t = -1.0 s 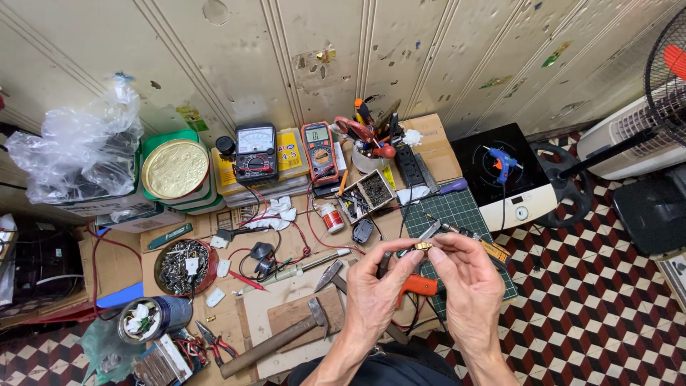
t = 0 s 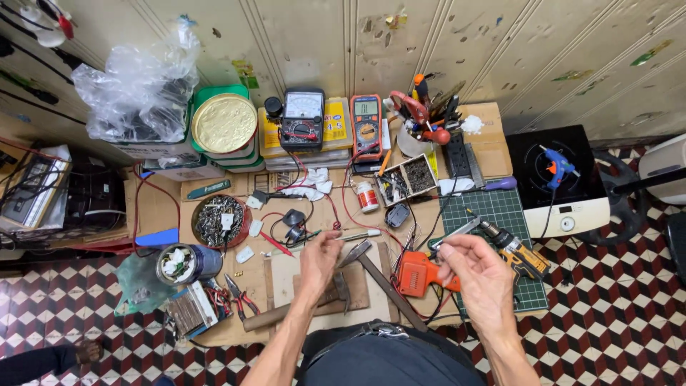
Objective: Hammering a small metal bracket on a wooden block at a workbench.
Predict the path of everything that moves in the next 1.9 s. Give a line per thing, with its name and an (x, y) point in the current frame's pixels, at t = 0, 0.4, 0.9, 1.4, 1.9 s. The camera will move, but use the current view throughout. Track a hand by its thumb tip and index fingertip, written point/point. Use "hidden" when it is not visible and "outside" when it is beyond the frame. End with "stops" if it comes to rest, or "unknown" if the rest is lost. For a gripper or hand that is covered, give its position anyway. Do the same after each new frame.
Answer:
small brass metal bracket: (373, 254) (339, 258) (339, 258) (339, 258) hidden
short dark metal punch: (355, 255) (320, 259) (320, 259) (320, 259) hidden
left hand: (342, 246)/(337, 237) (408, 210)/(445, 205) (408, 169)/(421, 173) (383, 166)/(405, 197) (285, 287)/(306, 114)
right hand: (448, 250)/(444, 241) (410, 247)/(410, 212) (552, 231)/(477, 178) (493, 192)/(479, 196) outside/(628, 233)

